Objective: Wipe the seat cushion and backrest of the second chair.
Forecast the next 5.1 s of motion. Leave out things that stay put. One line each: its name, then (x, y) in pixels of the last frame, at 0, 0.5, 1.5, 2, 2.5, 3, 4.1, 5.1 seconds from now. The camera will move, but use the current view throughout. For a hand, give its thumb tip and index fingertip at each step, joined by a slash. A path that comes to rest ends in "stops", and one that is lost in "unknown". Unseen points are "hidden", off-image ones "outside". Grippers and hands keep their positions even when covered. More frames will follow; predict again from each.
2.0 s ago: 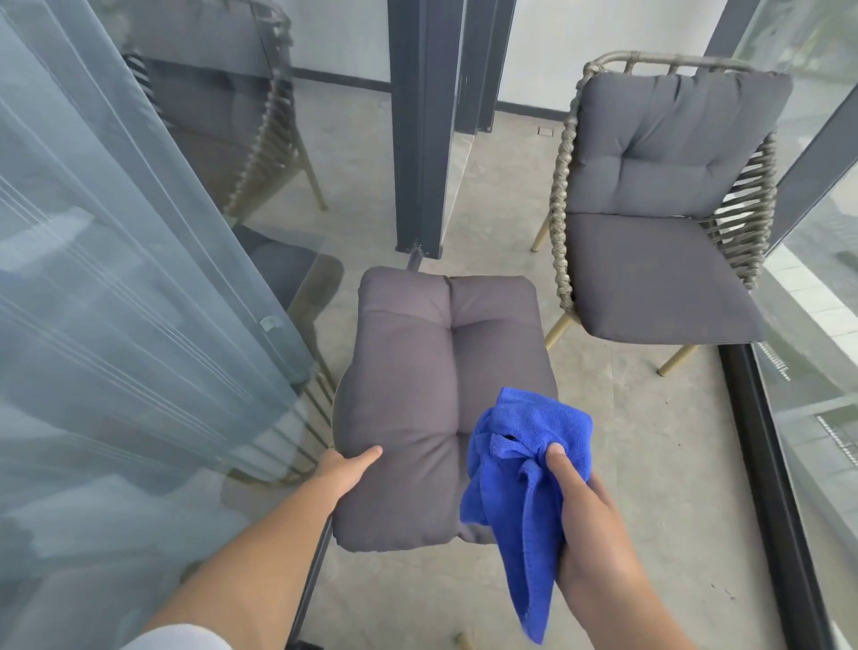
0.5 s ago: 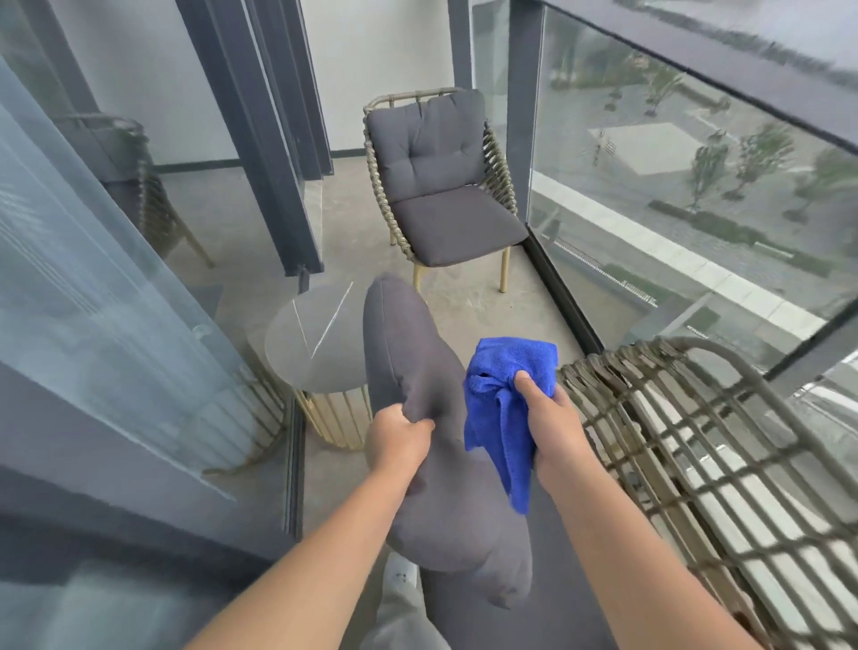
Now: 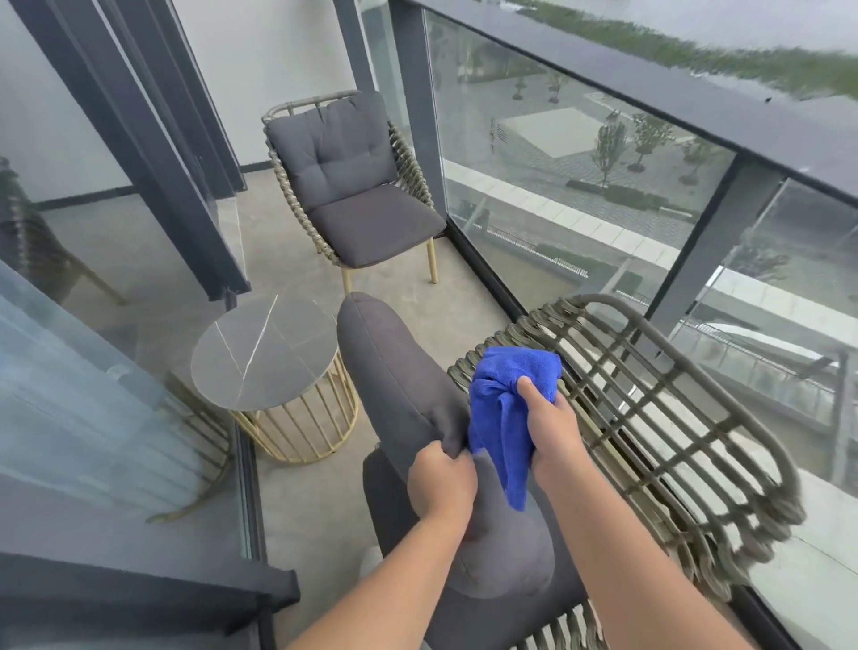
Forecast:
blue cloth: (507, 402) (575, 414) (677, 447) (622, 415) (474, 281) (413, 105) outside outside
gray tufted back cushion: (440, 436) (487, 464) (591, 444) (666, 475) (666, 475) (666, 475) (666, 475) hidden
left hand: (459, 448)/(464, 462) (526, 494)/(536, 513) (640, 470)/(619, 462) (563, 372)/(585, 409) (472, 252)/(469, 255) (404, 71)/(407, 82) outside outside
right hand: (520, 382)/(516, 381) (594, 396)/(584, 392) (696, 427)/(686, 424) (640, 393)/(630, 390) (473, 265)/(479, 264) (443, 108)/(457, 98) (472, 24)/(461, 57) outside/(398, 14)

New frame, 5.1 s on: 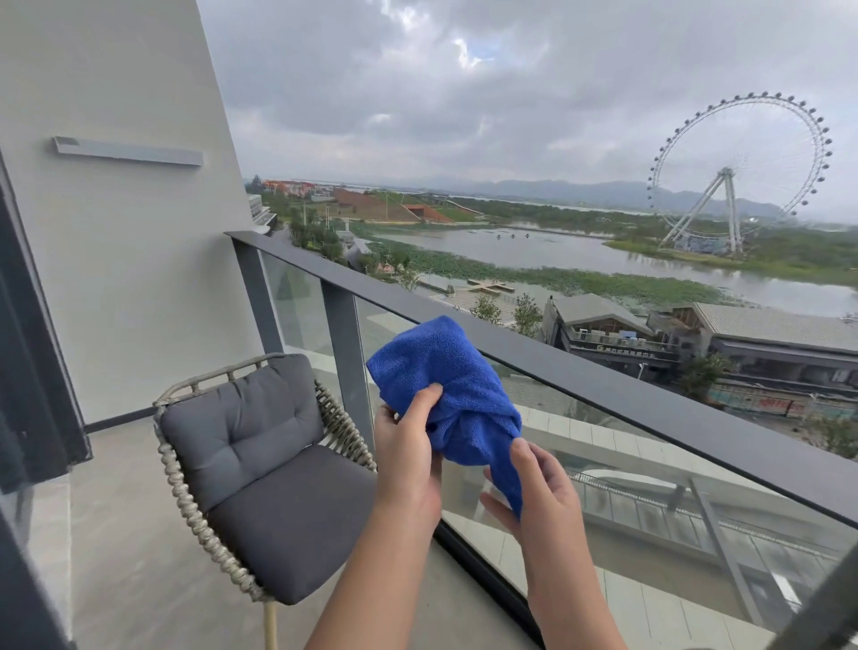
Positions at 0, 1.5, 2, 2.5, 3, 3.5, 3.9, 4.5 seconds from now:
blue cloth: (449, 391) (292, 326) (283, 328) (295, 339) (270, 342) (240, 368) (247, 382) (275, 390)
gray tufted back cushion: (245, 426) (245, 426) (245, 426) (245, 426) (245, 426) (247, 413) (255, 421) (283, 430)
left hand: (441, 390)/(430, 379) (284, 325)/(279, 323) (284, 320)/(265, 329) (290, 330)/(279, 335) (252, 330)/(257, 343) (194, 392)/(184, 388) (196, 410)/(182, 397) (234, 440)/(220, 437)
right hand: (510, 441)/(505, 439) (325, 337)/(318, 337) (305, 329)/(305, 320) (305, 327)/(299, 323) (277, 339)/(274, 337) (245, 363)/(246, 363) (251, 379)/(251, 378) (278, 384)/(277, 383)

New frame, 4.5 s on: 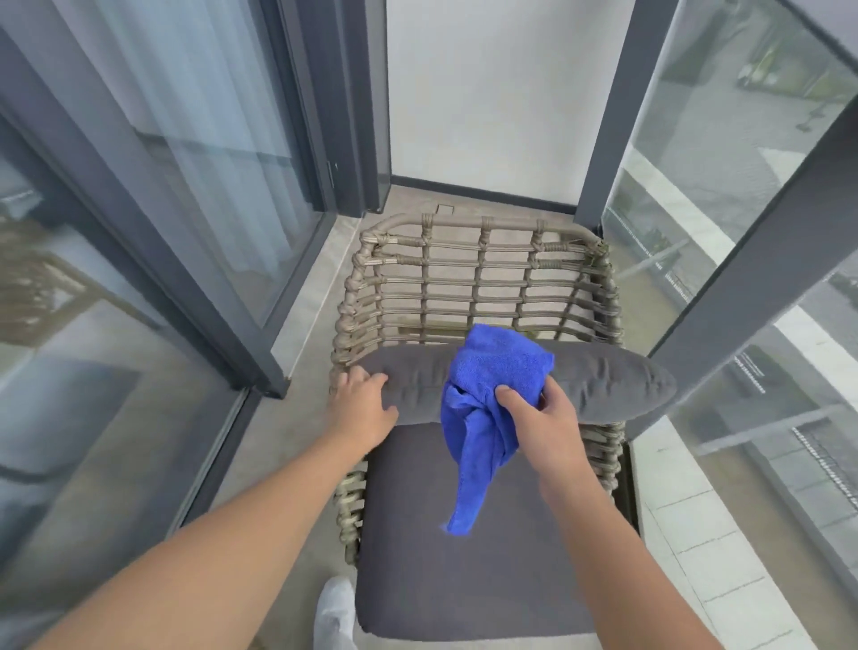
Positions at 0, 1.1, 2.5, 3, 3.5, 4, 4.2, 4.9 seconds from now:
blue cloth: (488, 399) (428, 425) (407, 396) (493, 414) (488, 416) (557, 370) (550, 370) (392, 376)
gray tufted back cushion: (503, 382) (484, 469) stops
left hand: (392, 404)/(383, 376) (349, 416)/(332, 390) (346, 418)/(319, 403) (433, 451)/(411, 401) (436, 461)/(412, 405) (438, 456)/(414, 403) (440, 455)/(414, 403) (423, 449)/(414, 416)
right hand: (502, 390)/(504, 383) (436, 435)/(437, 415) (395, 428)/(388, 409) (477, 453)/(474, 431) (465, 444)/(470, 403) (545, 376)/(567, 357) (533, 379)/(557, 374) (365, 405)/(370, 378)

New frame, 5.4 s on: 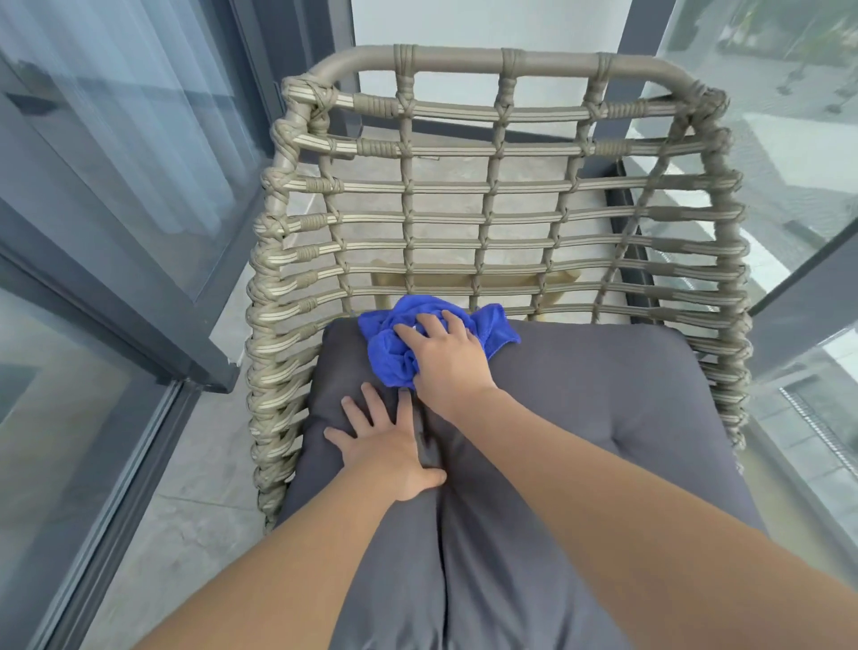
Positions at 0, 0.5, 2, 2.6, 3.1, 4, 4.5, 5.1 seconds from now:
blue cloth: (426, 335) (557, 344) (709, 500) (676, 307) (602, 335) (614, 413) (596, 493) (550, 353)
left hand: (445, 472)/(400, 385) (447, 476)/(401, 387) (446, 488)/(400, 396) (444, 491)/(394, 403) stops
right hand: (418, 370)/(403, 321) (534, 363)/(539, 324) (671, 550)/(707, 502) (683, 319)/(687, 309) (579, 341)/(587, 314) (576, 461)/(597, 401) (560, 578)/(570, 492) (569, 391)/(562, 328)

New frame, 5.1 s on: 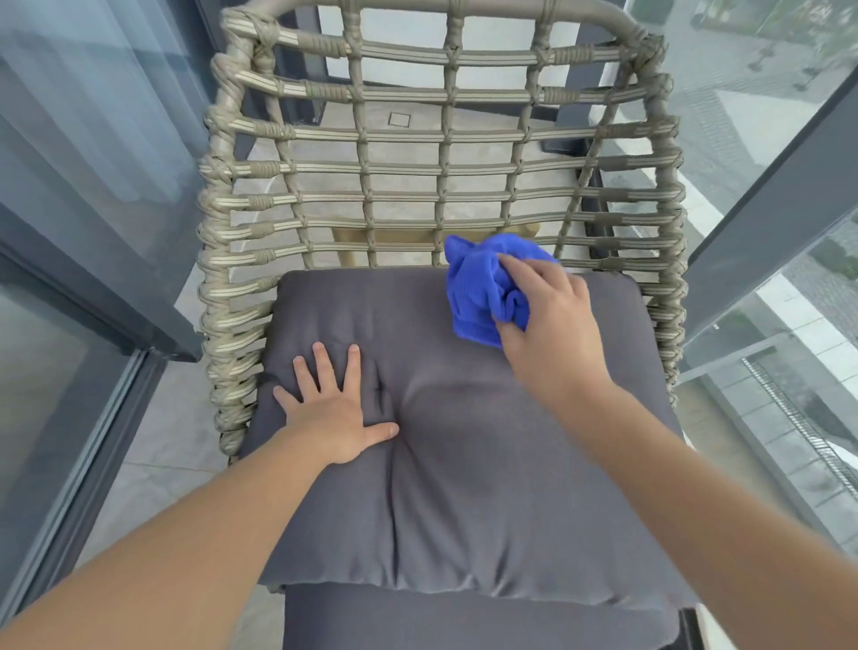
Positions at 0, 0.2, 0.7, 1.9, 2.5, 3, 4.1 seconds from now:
blue cloth: (493, 285) (468, 232) (469, 281) (545, 402) (646, 446) (569, 446) (267, 419)
left hand: (399, 425)/(352, 348) (400, 423)/(352, 346) (401, 420)/(352, 345) (402, 425)/(352, 347) (401, 427)/(353, 347) (400, 425)/(350, 345) (209, 449)/(226, 434)
right hand: (511, 320)/(504, 261) (479, 245)/(479, 206) (436, 296)/(448, 269) (529, 473)/(529, 413) (605, 492)/(658, 445) (492, 479)/(573, 424) (244, 464)/(264, 402)

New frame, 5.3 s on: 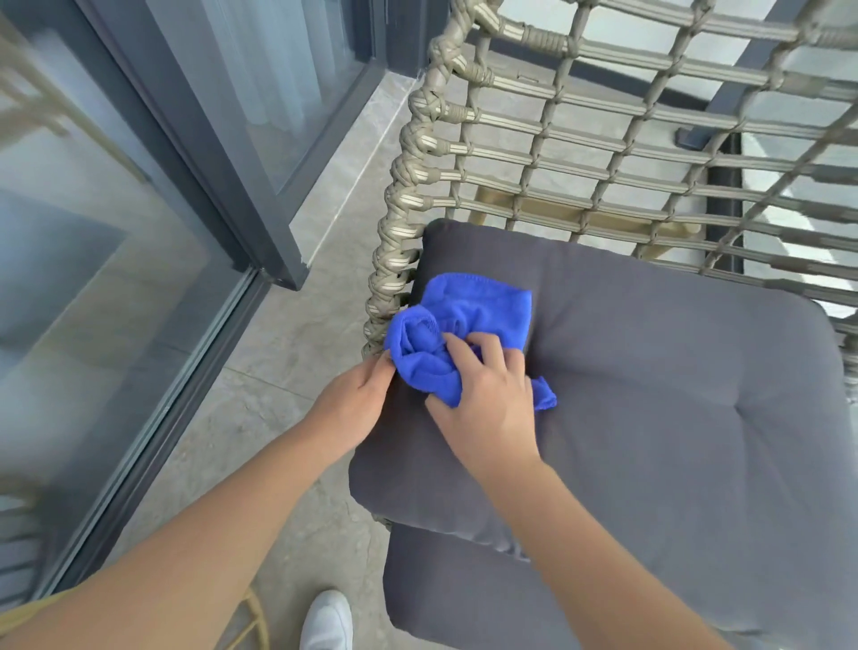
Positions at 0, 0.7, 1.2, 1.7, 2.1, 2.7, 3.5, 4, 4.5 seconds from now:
blue cloth: (456, 335) (686, 444) (765, 459) (776, 503) outside hidden hidden hidden hidden
gray tufted back cushion: (623, 415) (623, 415) (623, 415) (631, 419) (786, 612) hidden hidden hidden hidden
left hand: (391, 345)/(404, 355) (453, 392)/(408, 389) (608, 533)/(577, 425) (560, 475)/(577, 418) (700, 513)/(626, 470) unknown
right hand: (435, 397)/(448, 344) (659, 506)/(685, 454) (741, 506)/(769, 461) (773, 565)/(800, 498) outside unknown

